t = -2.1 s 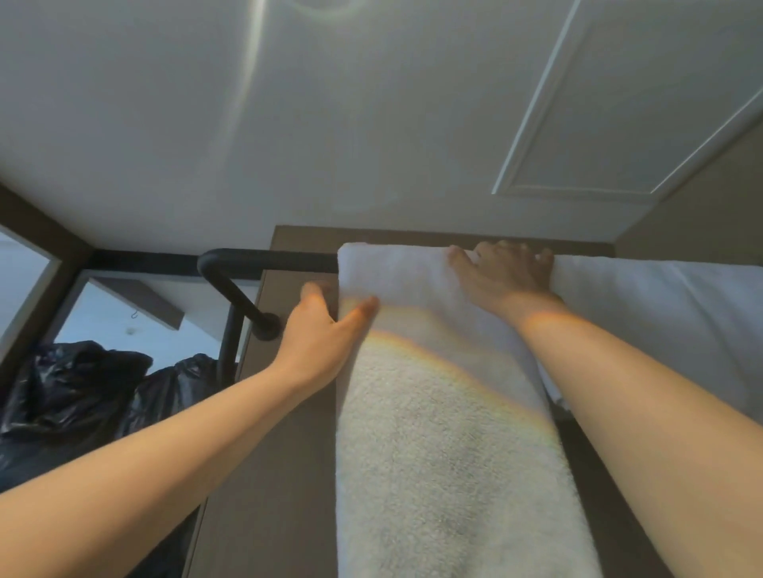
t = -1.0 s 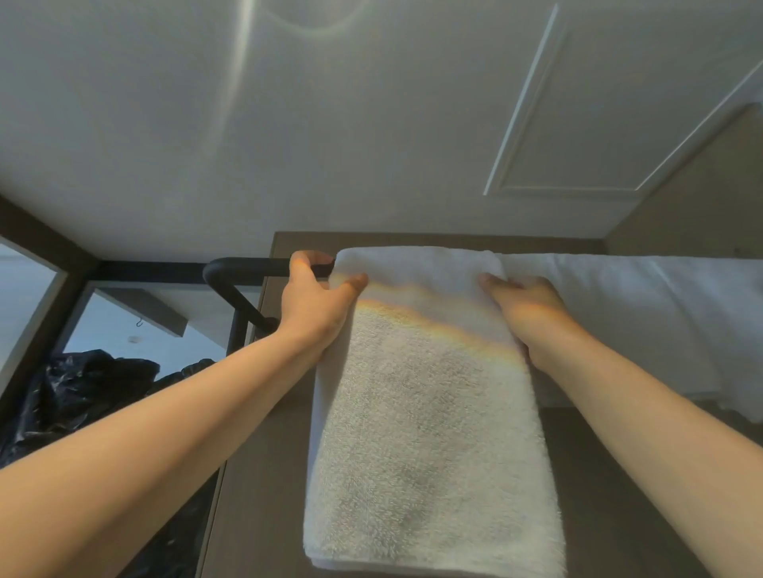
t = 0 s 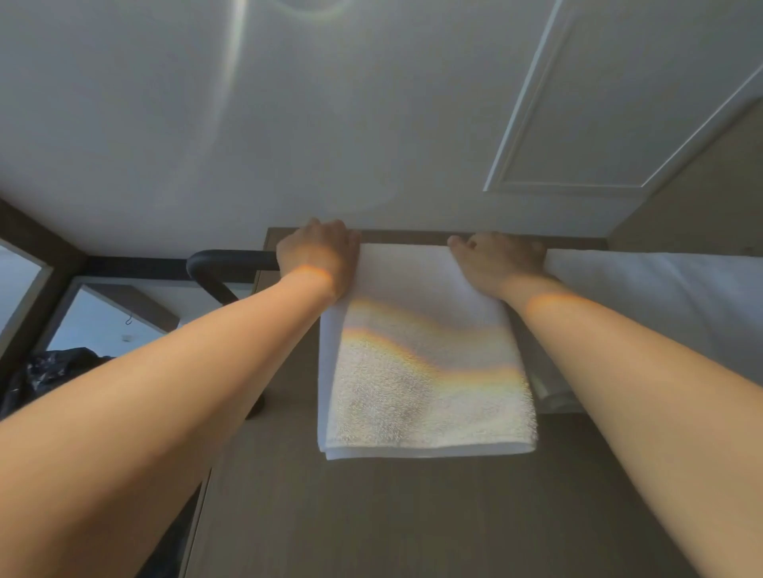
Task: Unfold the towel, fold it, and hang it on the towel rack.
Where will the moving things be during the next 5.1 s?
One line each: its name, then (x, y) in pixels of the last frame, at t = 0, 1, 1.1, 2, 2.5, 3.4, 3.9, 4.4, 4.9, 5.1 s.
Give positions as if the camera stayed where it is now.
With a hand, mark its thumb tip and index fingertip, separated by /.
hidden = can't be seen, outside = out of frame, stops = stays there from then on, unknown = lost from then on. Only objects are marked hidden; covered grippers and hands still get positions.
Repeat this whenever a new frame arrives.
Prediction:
white towel: (423, 348) (415, 355) (411, 343) (406, 323) stops
left hand: (345, 224)/(336, 236) (348, 280)/(344, 287) (346, 267)/(340, 275) (362, 247)/(331, 242) (366, 305)/(366, 328) (371, 355)/(370, 371) (367, 359)/(365, 372) (359, 357)/(345, 383) (366, 376)/(343, 389) (364, 379)/(323, 356)
right hand: (459, 232)/(469, 266) (467, 286)/(472, 310) (470, 271)/(473, 300) (462, 252)/(482, 243) (452, 293)/(466, 307) (462, 355)/(471, 375) (452, 359)/(442, 376) (462, 367)/(455, 385) (459, 381)/(466, 374) (455, 380)/(479, 367)

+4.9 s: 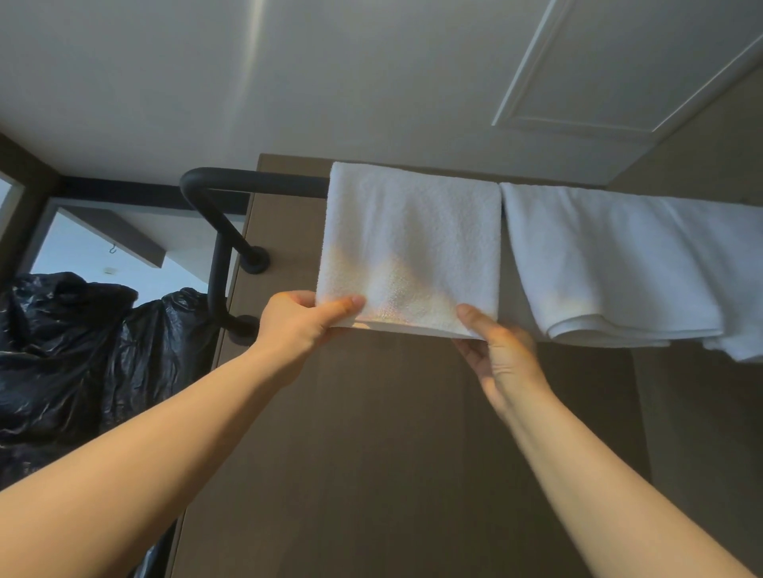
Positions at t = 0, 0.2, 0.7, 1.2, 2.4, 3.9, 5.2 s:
left hand: (370, 300)/(344, 315) (367, 304)/(324, 284) (373, 224)/(355, 241) (372, 223)/(355, 238) (382, 429)/(368, 418) unknown
right hand: (457, 311)/(463, 305) (453, 310)/(474, 300) (447, 313)/(496, 276) (398, 187)/(417, 182) (423, 446)/(421, 415) outside outside

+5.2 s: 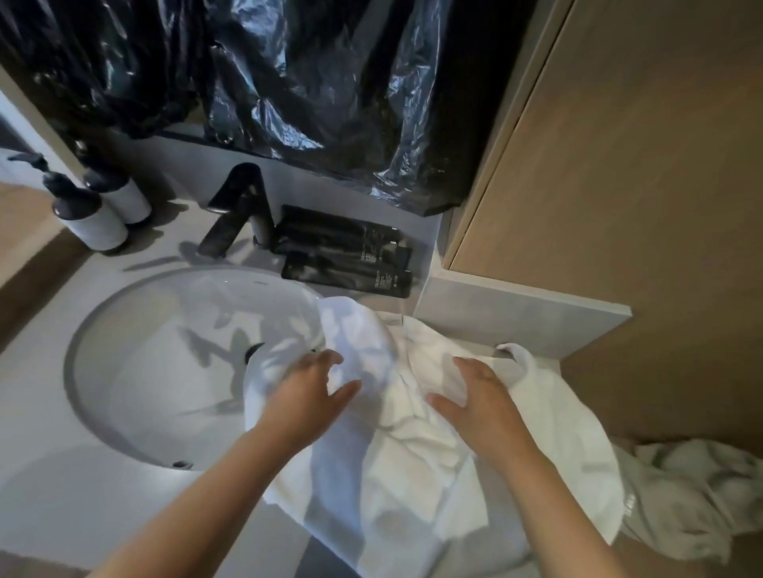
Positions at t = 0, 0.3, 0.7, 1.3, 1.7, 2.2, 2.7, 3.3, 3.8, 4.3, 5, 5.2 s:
white towel: (387, 381) (387, 381) (390, 376) (421, 329) (434, 292) (500, 354) (397, 446) (348, 478) (400, 440) (544, 367) (473, 362) (530, 335)
left hand: (359, 378)/(341, 355) (368, 376)/(350, 351) (351, 368)/(326, 374) (342, 302)/(325, 316) (345, 269)/(313, 295) (379, 255)/(362, 288) (347, 432)/(342, 438) (309, 391)/(316, 405) (283, 278)/(292, 290) (267, 7)/(290, 23) outside/(309, 12) outside
right hand: (427, 393)/(456, 353) (432, 389)/(456, 361) (439, 377)/(443, 395) (511, 294)/(511, 331) (559, 165)/(575, 238) (693, 190)/(680, 217) (433, 458)/(430, 433) (366, 436)/(355, 429) (520, 452)/(522, 483) outside (756, 242)/outside outside

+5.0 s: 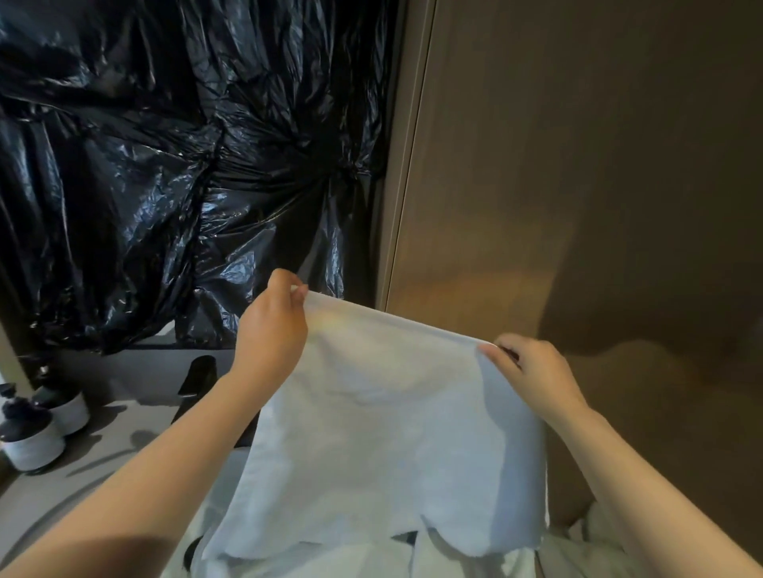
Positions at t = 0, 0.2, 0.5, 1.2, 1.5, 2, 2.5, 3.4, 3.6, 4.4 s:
white towel: (399, 435) (419, 404) (433, 410) (394, 449) (384, 440) (423, 396) (422, 447) (408, 436) (415, 417) (437, 426)
left hand: (295, 284)/(296, 291) (301, 281)/(302, 286) (365, 299)/(354, 290) (367, 292)/(361, 309) (346, 281)/(343, 295) (324, 270)/(319, 287) (415, 320)/(421, 291) (350, 259)/(353, 270) (339, 255)/(338, 262) (387, 262)/(392, 269)
right hand: (482, 343)/(507, 370) (498, 311)/(512, 345) (460, 293)/(475, 326) (445, 358)/(464, 390) (471, 396)/(485, 424) (514, 290)/(520, 313) (442, 313)/(444, 331) (494, 362)/(516, 396) (513, 353)/(524, 381) (523, 286)/(553, 338)

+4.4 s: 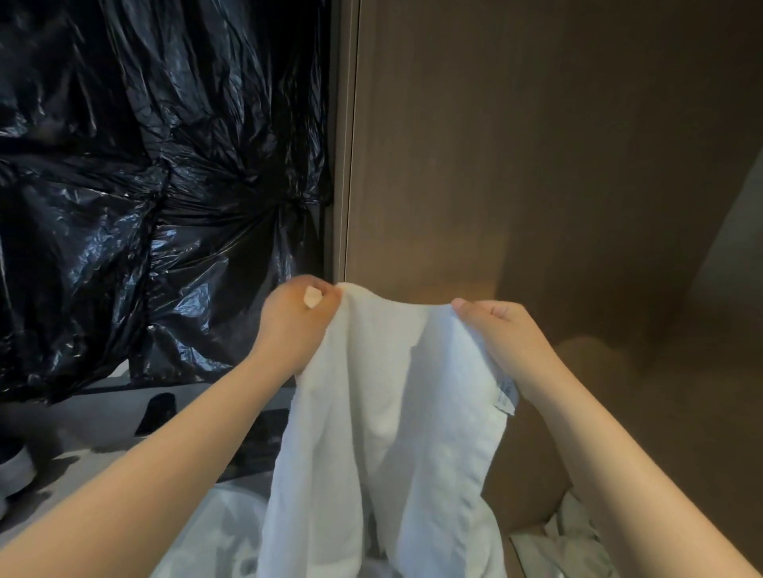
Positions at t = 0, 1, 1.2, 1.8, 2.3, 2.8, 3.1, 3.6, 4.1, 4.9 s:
white towel: (387, 435) (370, 549) (367, 549) (364, 551) (364, 558) (367, 565) (367, 570) (367, 563) (352, 538) (332, 470)
left hand: (332, 285)/(337, 292) (314, 474)/(313, 471) (310, 470)/(317, 462) (337, 447)/(344, 441) (357, 460)/(369, 446) (366, 471)/(377, 451) (367, 474)/(376, 454) (361, 466)/(362, 450) (319, 414)/(325, 405) (269, 333)/(272, 331)
right hand: (454, 299)/(484, 342) (439, 474)/(430, 480) (423, 491)/(418, 462) (394, 460)/(387, 473) (380, 457)/(372, 473) (380, 462)/(376, 474) (378, 466)/(376, 477) (378, 461)/(375, 473) (400, 484)/(403, 499) (458, 450)/(486, 475)

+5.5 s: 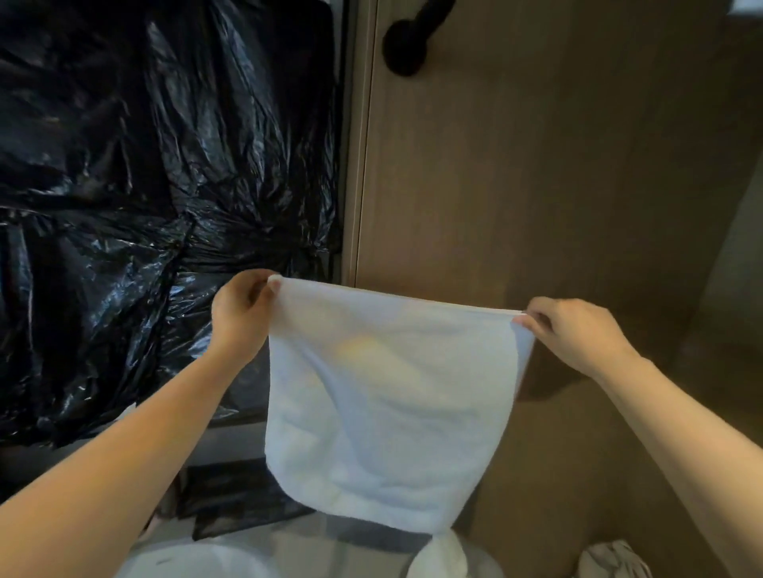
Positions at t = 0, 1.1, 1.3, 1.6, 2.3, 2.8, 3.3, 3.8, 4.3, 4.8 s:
white towel: (387, 403) (384, 447) (378, 503) (388, 539) (392, 561) (391, 565) (395, 540) (414, 505) (427, 477) (399, 444)
left hand: (272, 277)/(275, 274) (316, 308)/(325, 303) (355, 391)/(363, 382) (374, 479)/(375, 457) (371, 543)/(372, 536) (386, 551)/(381, 538) (381, 546)/(378, 561) (346, 533)/(343, 547) (299, 462)/(290, 483) (299, 347)/(298, 359)
right hand: (515, 316)/(532, 326) (514, 353)/(518, 350) (457, 415)/(456, 411) (417, 487)/(406, 464) (401, 520)/(395, 517) (401, 511)/(394, 512) (420, 465)/(408, 464) (458, 389)/(448, 385) (496, 329)/(485, 330) (536, 334)/(524, 337)

